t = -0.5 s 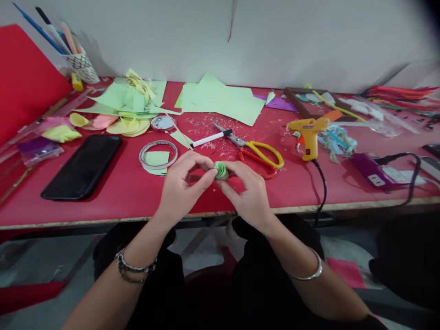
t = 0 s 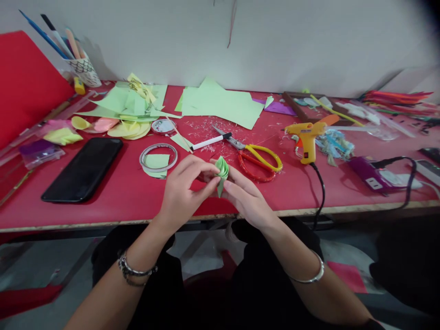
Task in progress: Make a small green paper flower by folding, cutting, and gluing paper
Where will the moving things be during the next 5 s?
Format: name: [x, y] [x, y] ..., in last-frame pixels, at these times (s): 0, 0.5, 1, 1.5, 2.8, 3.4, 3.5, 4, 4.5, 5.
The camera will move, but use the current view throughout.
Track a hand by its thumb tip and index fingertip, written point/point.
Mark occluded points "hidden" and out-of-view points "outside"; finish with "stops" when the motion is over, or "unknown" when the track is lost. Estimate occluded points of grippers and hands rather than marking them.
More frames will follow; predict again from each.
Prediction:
small green paper flower bud: [221, 171] [219, 178] [219, 178] [223, 176] [222, 178] [228, 182] stops
left hand: [218, 177]/[219, 174] [215, 175]/[217, 166] [214, 174]/[212, 164] [212, 175]/[213, 172] [211, 178]/[214, 179] [221, 185]/[221, 183] [222, 185]/[222, 184] [222, 185]/[223, 186] [218, 182]/[219, 183] [219, 183]/[219, 185]
right hand: [222, 182]/[209, 164] [214, 189]/[208, 181] [214, 189]/[206, 181] [220, 185]/[212, 175] [215, 189]/[212, 178] [218, 186]/[227, 197] [219, 186]/[228, 197] [223, 183]/[225, 199] [221, 189]/[218, 189] [222, 189]/[219, 191]

